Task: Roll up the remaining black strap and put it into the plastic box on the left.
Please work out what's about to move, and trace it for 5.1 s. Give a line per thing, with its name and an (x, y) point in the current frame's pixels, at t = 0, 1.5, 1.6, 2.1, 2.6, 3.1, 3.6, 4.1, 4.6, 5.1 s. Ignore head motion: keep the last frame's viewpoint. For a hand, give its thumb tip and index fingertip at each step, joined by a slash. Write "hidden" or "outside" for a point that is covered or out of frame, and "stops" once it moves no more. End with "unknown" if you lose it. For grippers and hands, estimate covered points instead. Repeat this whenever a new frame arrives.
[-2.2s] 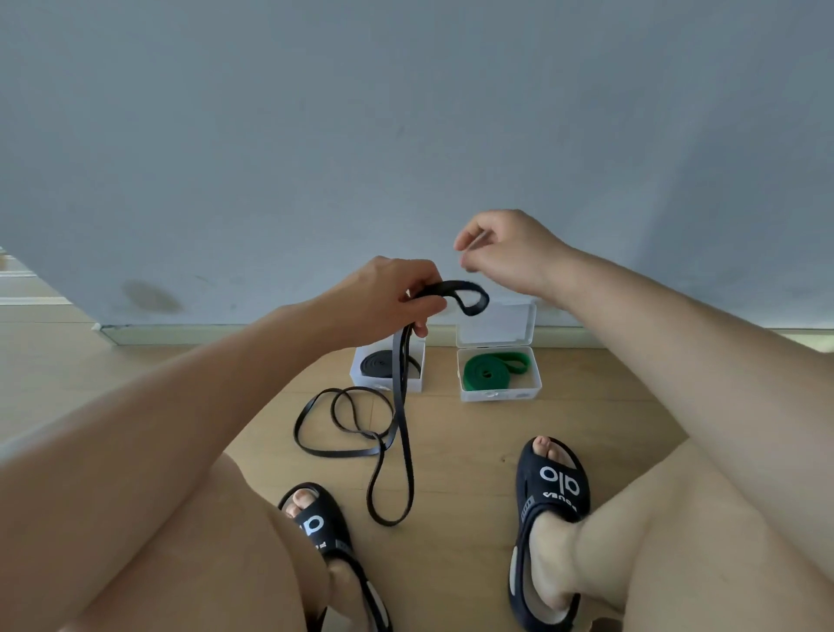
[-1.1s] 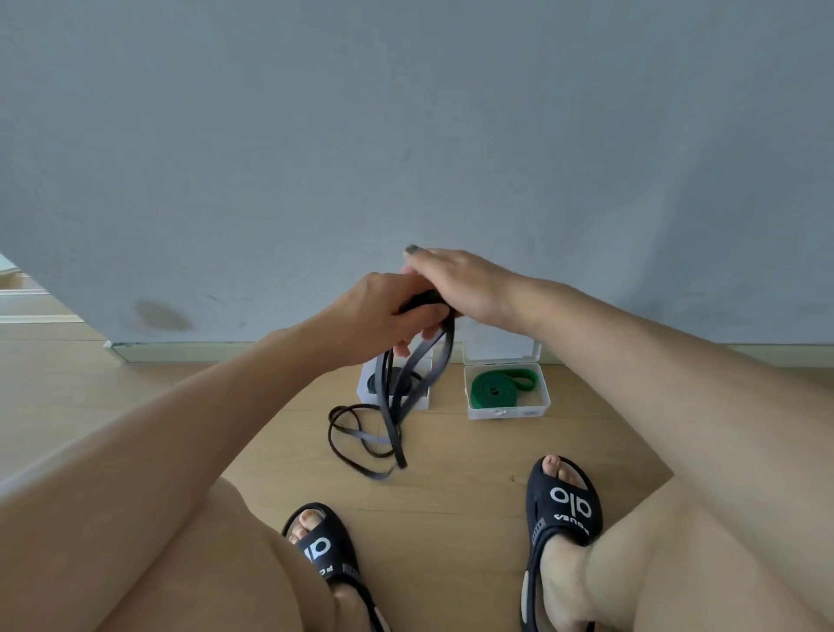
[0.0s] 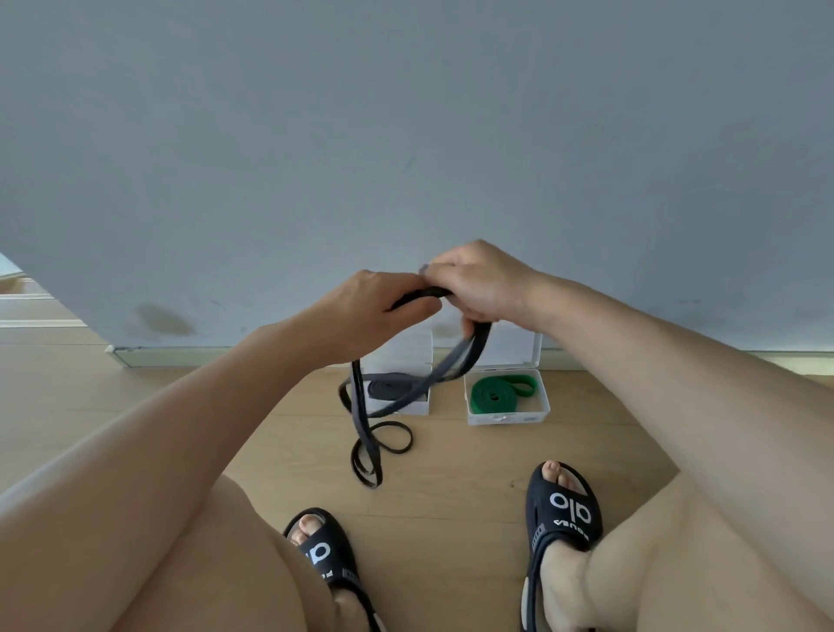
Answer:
black rubber strap: (424, 293) (437, 281) (437, 276) (424, 290) (443, 314) (441, 328) (447, 300) (435, 311) (456, 324) (445, 314)
left hand: (432, 299)/(419, 322) (409, 295)/(377, 316) (410, 288)/(378, 310) (433, 295)/(408, 322) (400, 333)/(358, 353) (430, 316)/(422, 329) (402, 337)/(377, 353) (434, 315)/(411, 334) (392, 332)/(360, 350) (438, 327)/(418, 335)
right hand: (423, 270)/(435, 307) (478, 249)/(489, 266) (475, 254)/(500, 276) (419, 262)/(437, 295) (484, 275)/(510, 295) (421, 294)/(418, 346) (477, 259)/(518, 284) (413, 278)/(424, 322) (491, 289)/(497, 322) (444, 290)/(463, 315)

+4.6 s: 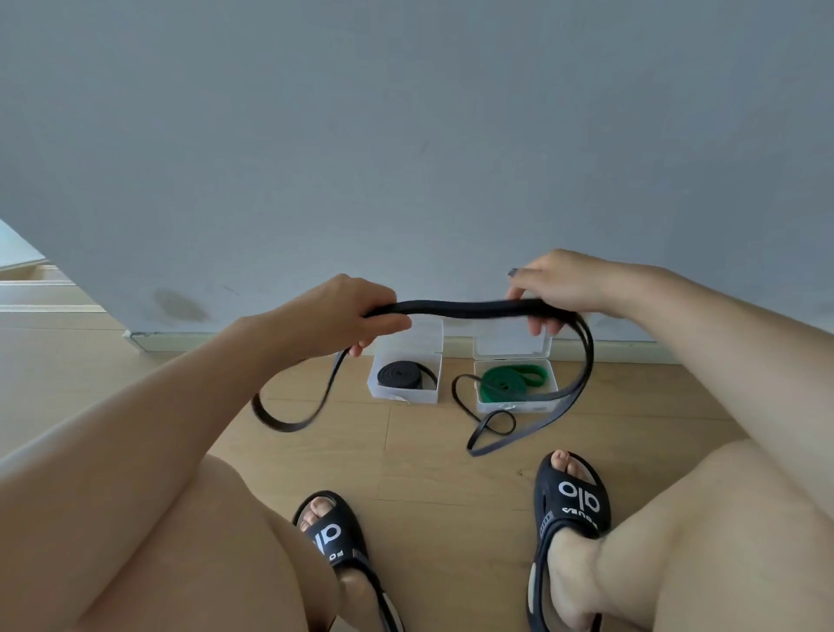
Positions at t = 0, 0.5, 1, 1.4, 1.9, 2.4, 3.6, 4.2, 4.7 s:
black rubber strap: (469, 309) (458, 298) (469, 377) (483, 375) (452, 370) (446, 361) (431, 358) (425, 312) (424, 312)
left hand: (405, 316)/(373, 333) (451, 310)/(431, 319) (429, 318)/(402, 325) (415, 303)/(405, 303) (429, 271)/(412, 274) (435, 271)/(414, 271) (437, 273)/(434, 267) (434, 238)/(430, 238) (425, 233)/(423, 230)
right hand: (504, 274)/(510, 308) (457, 274)/(476, 300) (458, 270)/(447, 302) (427, 278)/(444, 310) (437, 291)/(436, 284) (418, 252)/(426, 267) (440, 247)/(454, 243) (440, 221)/(436, 233) (425, 233)/(425, 248)

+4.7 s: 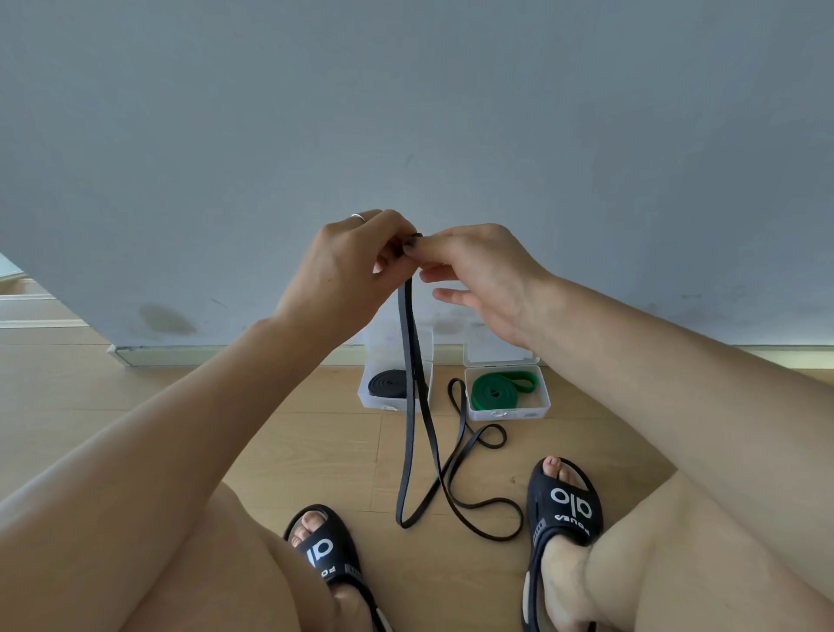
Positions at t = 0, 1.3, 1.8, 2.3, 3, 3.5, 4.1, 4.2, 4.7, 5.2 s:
black rubber strap: (409, 326) (399, 331) (398, 317) (400, 314) (404, 316) (397, 296) (403, 293) (403, 293) (400, 300) (410, 244)
left hand: (408, 248)/(407, 244) (405, 272)/(395, 272) (406, 233)/(397, 240) (418, 248)/(405, 247) (411, 257)/(410, 257) (416, 251)/(402, 256) (413, 257)/(409, 248) (412, 255)/(411, 249) (409, 263)/(404, 256) (409, 252)/(397, 259)
right hand: (408, 248)/(409, 262) (408, 272)/(429, 272) (404, 231)/(394, 244) (402, 257)/(409, 271) (402, 261)/(426, 260) (412, 244)/(404, 245) (403, 244)/(407, 253) (404, 241)/(408, 253) (395, 256)/(419, 255) (393, 260)/(417, 260)

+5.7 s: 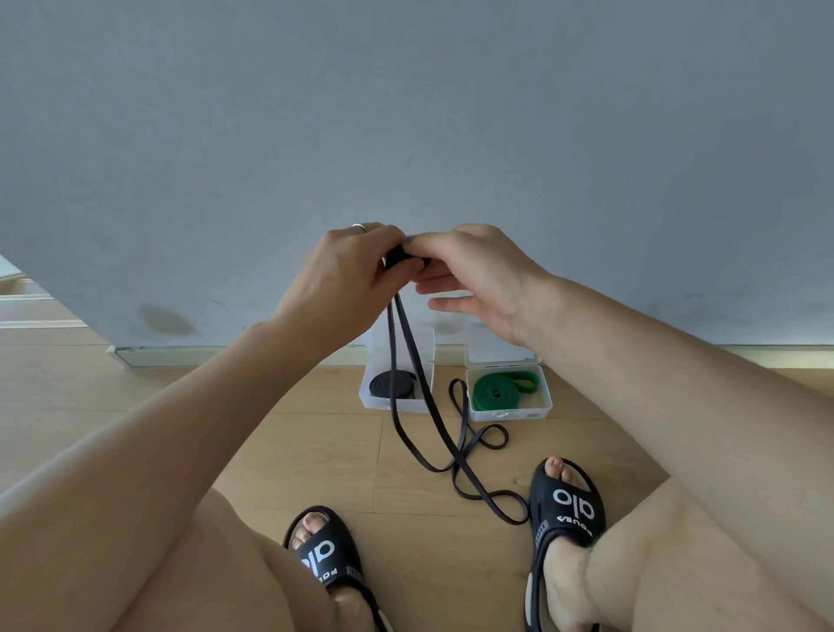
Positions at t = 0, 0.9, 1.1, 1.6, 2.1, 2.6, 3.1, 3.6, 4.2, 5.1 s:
black rubber strap: (397, 257) (400, 244) (403, 237) (393, 254) (405, 241) stops
left hand: (406, 256)/(399, 265) (407, 250)/(404, 248) (405, 243)/(401, 250) (406, 252)/(408, 252) (408, 248)/(404, 246) (404, 252)/(400, 247) (403, 253)/(399, 245) (404, 254)/(394, 254) (399, 249)/(394, 252) (399, 249)/(397, 244)
right hand: (403, 250)/(411, 262) (405, 242)/(408, 254) (410, 234)/(401, 246) (394, 249)/(401, 258) (406, 236)/(396, 250) (400, 238)/(396, 253) (399, 233)/(397, 254) (406, 229)/(397, 256) (408, 223)/(395, 259) (413, 228)/(401, 256)

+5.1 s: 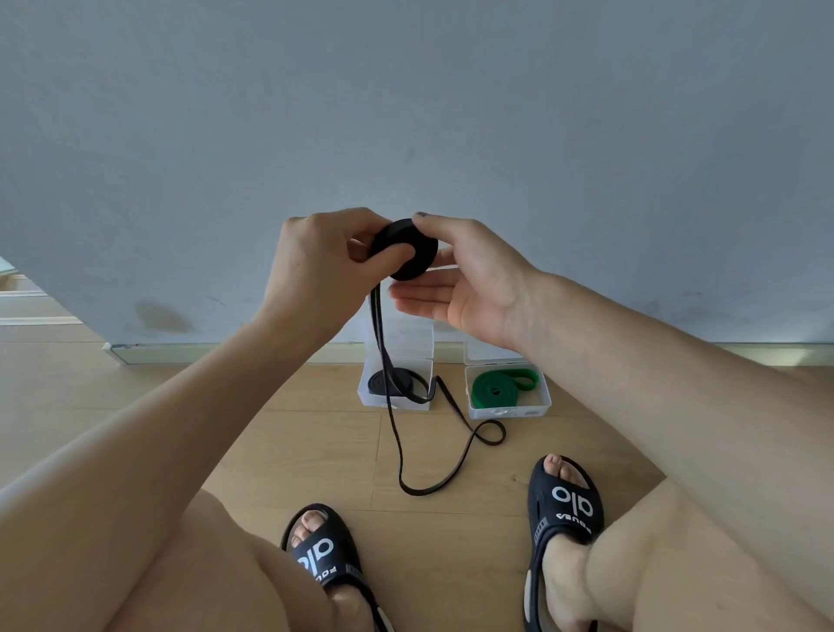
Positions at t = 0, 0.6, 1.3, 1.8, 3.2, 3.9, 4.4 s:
black rubber strap: (408, 244) (397, 244) (411, 242) (417, 249) (419, 244) (425, 249) (413, 247)
right hand: (414, 225)/(402, 254) (400, 223)/(394, 253) (408, 210)/(393, 237) (419, 218)/(398, 247) (425, 209)/(405, 244) (429, 218)/(410, 241) (417, 207)/(397, 238)

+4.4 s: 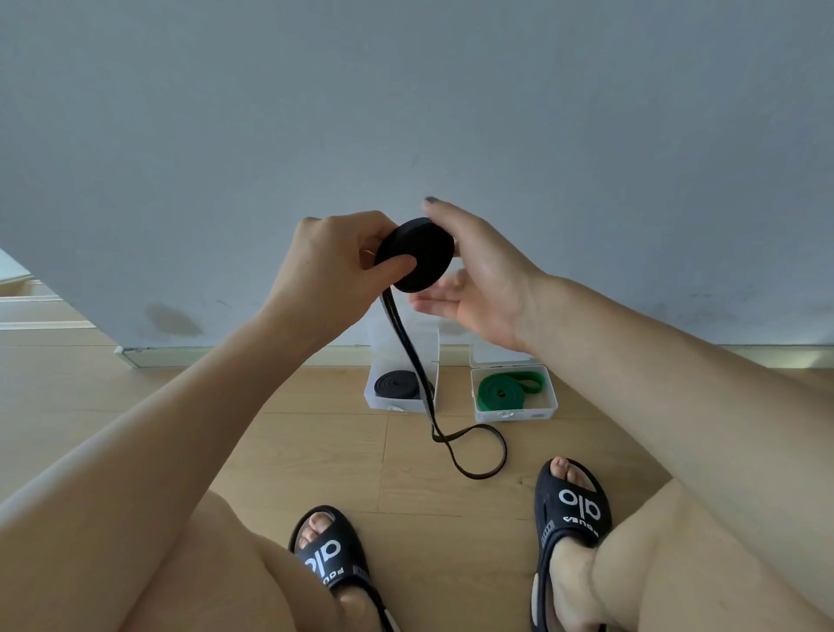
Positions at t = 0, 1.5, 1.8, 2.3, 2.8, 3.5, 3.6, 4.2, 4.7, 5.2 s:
black rubber strap: (418, 251) (425, 249) (426, 262) (418, 259) (422, 251) (419, 251) (420, 258) (428, 245) stops
left hand: (403, 258)/(401, 249) (405, 259)/(399, 241) (408, 258)/(404, 245) (406, 261)/(404, 241) (404, 256)/(406, 236) (398, 263)/(388, 257) (405, 266)/(395, 259) (407, 262)/(397, 249) (405, 261)/(395, 250) (402, 270)/(389, 265)
right hand: (422, 212)/(402, 242) (433, 216)/(421, 244) (411, 217)/(402, 250) (409, 219)/(400, 247) (424, 215)/(406, 241) (429, 211)/(411, 245) (414, 209)/(400, 246) (427, 203)/(417, 233) (441, 196)/(423, 226) (443, 199)/(426, 227)

